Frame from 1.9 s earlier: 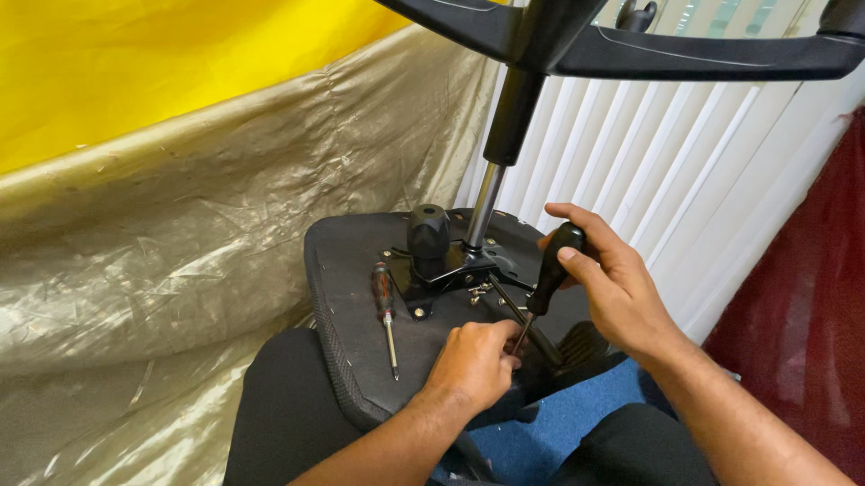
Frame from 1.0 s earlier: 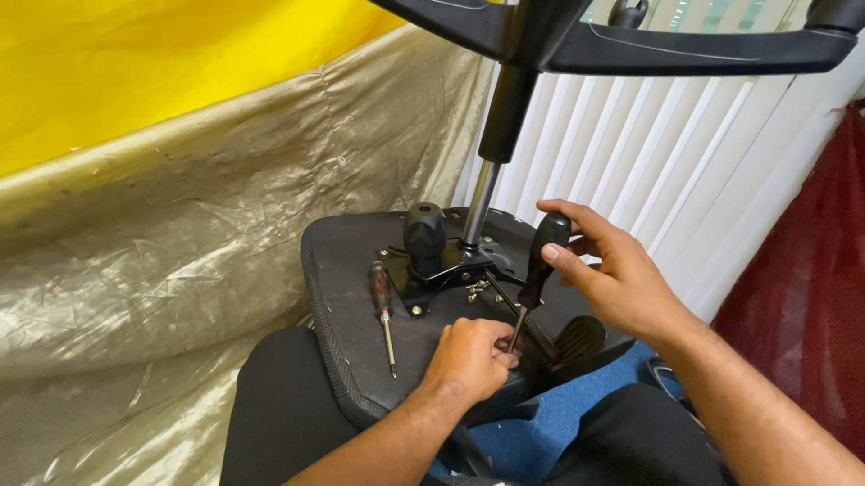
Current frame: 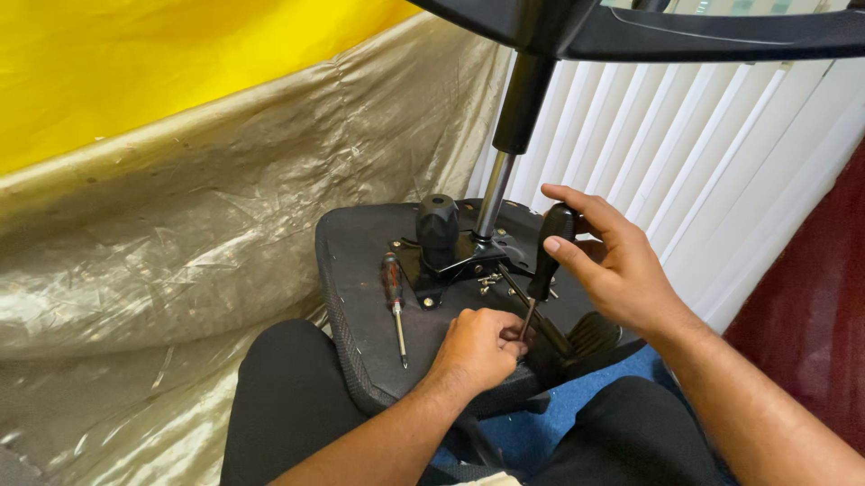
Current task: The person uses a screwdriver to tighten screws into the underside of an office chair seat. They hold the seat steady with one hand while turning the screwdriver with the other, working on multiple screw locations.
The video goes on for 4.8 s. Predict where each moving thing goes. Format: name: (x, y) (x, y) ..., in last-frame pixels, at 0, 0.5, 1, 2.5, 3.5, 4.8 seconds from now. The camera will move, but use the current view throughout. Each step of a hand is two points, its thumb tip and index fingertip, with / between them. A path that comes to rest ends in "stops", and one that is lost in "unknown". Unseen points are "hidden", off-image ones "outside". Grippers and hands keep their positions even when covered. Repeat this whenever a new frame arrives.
right hand: (548, 246)/(544, 192) (562, 241)/(546, 192) (551, 240)/(559, 209) (577, 241)/(568, 198) (554, 248)/(565, 209) (573, 240)/(565, 202)

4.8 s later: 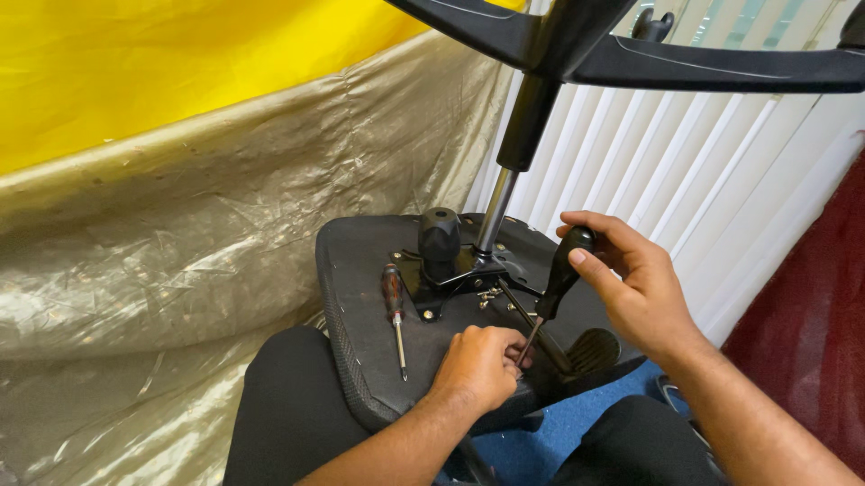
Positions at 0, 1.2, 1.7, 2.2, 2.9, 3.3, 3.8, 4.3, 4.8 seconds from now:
left hand: (511, 368)/(529, 356) (511, 372)/(524, 358) (512, 378)/(520, 358) (528, 373)/(526, 363) (526, 360)/(519, 326) stops
right hand: (573, 257)/(565, 219) (553, 263)/(559, 223) (585, 253)/(569, 217) (564, 264)/(569, 234) (544, 267)/(551, 226) (586, 254)/(571, 218) (563, 257)/(572, 236) (574, 249)/(558, 220) (572, 246)/(553, 221)

